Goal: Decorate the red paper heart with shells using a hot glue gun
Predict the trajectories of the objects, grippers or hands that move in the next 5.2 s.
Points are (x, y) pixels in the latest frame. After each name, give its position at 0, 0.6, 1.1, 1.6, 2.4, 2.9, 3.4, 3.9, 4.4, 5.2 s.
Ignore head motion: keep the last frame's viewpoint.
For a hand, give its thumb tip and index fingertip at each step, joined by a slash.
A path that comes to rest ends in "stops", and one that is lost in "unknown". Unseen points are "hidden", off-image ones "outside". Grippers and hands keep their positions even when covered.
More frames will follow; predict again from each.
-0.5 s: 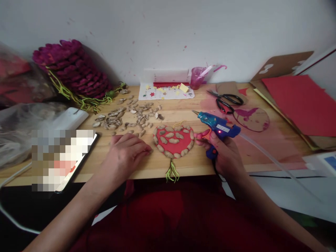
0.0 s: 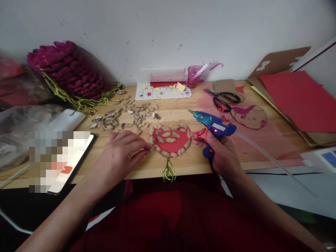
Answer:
blue hot glue gun: (214, 124) (215, 125) (214, 125) (214, 125) (213, 124) (215, 124) (215, 124) (215, 125) (215, 124) (225, 130)
peanut shell half: (151, 148) hidden hidden (184, 139) (184, 141) (184, 141) (185, 140) (185, 139) (180, 128) hidden
left hand: (150, 149)/(151, 149) (186, 147)/(188, 145) (182, 140)/(188, 139) (180, 137)/(190, 135) (178, 156)/(180, 153) (174, 156)/(176, 155) (181, 141)/(183, 140) (183, 139)/(186, 139) (180, 128)/(175, 134) (169, 151)/(175, 122)
right hand: (205, 131)/(200, 134) (206, 132)/(201, 133) (206, 132)/(200, 134) (205, 132)/(200, 133) (205, 132)/(200, 134) (206, 131)/(202, 134) (207, 132)/(202, 133) (206, 131)/(201, 133) (207, 131)/(202, 134) (219, 137)/(212, 139)

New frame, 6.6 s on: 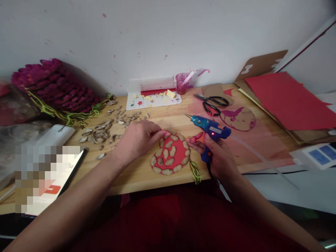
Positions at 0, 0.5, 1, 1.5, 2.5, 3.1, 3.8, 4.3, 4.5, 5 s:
blue hot glue gun: (210, 128) (210, 128) (210, 128) (210, 128) (211, 128) (210, 127) (214, 154) (208, 160) stops
peanut shell half: (165, 136) hidden hidden hidden hidden hidden (160, 139) (157, 147) stops
left hand: (166, 132)/(162, 136) (169, 134)/(172, 136) (167, 135)/(172, 137) (170, 132)/(172, 135) (175, 136)/(174, 140) (175, 137)/(173, 140) (160, 144)/(160, 138) (156, 152)/(156, 146) stops
right hand: (204, 134)/(199, 137) (204, 135)/(201, 138) (204, 134)/(200, 138) (203, 134)/(200, 138) (203, 134)/(200, 138) (202, 134)/(199, 138) (206, 168)/(196, 173) (199, 177)/(191, 188) (200, 178)/(190, 188) (198, 179)/(187, 180)

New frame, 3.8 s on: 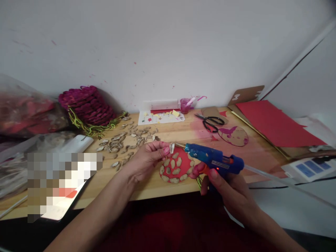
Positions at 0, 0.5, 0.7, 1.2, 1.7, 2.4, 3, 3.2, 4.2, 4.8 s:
blue hot glue gun: (214, 159) (210, 165) (210, 165) (210, 165) (210, 163) (208, 162) (209, 162) (206, 168) stops
peanut shell half: (172, 148) (170, 154) (170, 154) (170, 155) (170, 154) (168, 154) (168, 153) (165, 150) stops
left hand: (173, 151)/(171, 148) (171, 157)/(168, 153) (171, 158)/(168, 155) (170, 158)/(169, 155) (171, 158)/(169, 155) (168, 157)/(167, 154) (167, 156)/(166, 155) (165, 153)/(164, 154) stops
right hand: (209, 170)/(201, 176) (204, 178)/(198, 190) (204, 179)/(197, 190) (203, 179)/(194, 184) (203, 176)/(196, 183) (201, 175)/(195, 184) (201, 175)/(195, 186) (200, 181)/(193, 190) stops

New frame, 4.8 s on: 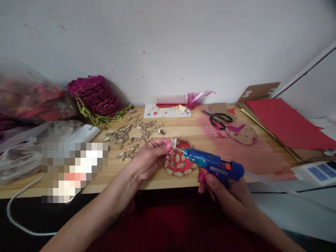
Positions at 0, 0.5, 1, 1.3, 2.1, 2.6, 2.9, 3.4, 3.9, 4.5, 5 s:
blue hot glue gun: (214, 163) (221, 147) (217, 139) stops
peanut shell half: (174, 143) (179, 143) (181, 142) hidden hidden hidden hidden hidden hidden hidden hidden
left hand: (174, 145)/(173, 146) (181, 145)/(179, 142) (183, 142)/(185, 145) (184, 143)/(186, 145) (184, 144)/(187, 146) (178, 141)/(185, 143) (181, 140)/(183, 143) (184, 143)/(185, 145) (185, 142)/(186, 145) (184, 142)/(184, 145) (181, 150)/(189, 144)
right hand: (207, 176)/(199, 182) (216, 153)/(208, 157) (214, 141)/(207, 147) (210, 143)/(204, 147) (209, 143)/(204, 146) (209, 143)/(204, 146) (209, 144)/(204, 146) (210, 143)/(204, 145) (207, 142)/(203, 146) (204, 144)/(202, 146) (208, 143)/(204, 147)

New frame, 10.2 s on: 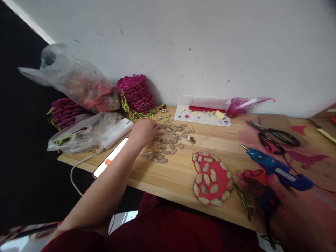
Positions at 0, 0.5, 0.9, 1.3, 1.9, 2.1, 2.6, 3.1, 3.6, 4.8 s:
blue hot glue gun: hidden (277, 168) (278, 170) (273, 170) (267, 183) (279, 183) (279, 183) (276, 180) (274, 184) (273, 181)
peanut shell half: (208, 160) (208, 160) (208, 160) (210, 160) (212, 165) (213, 166) (215, 170) stops
peanut shell half: hidden (163, 131) (186, 166) hidden hidden hidden (182, 163) stops
left hand: (159, 127)/(157, 131) (161, 133)/(163, 134) (184, 162)/(185, 164) (203, 195)/(203, 160) (205, 197)/(216, 154) (200, 190)/(216, 154) (173, 150)/(170, 154) (180, 164)/(177, 166) (177, 159)/(173, 163) (179, 161)/(178, 162)

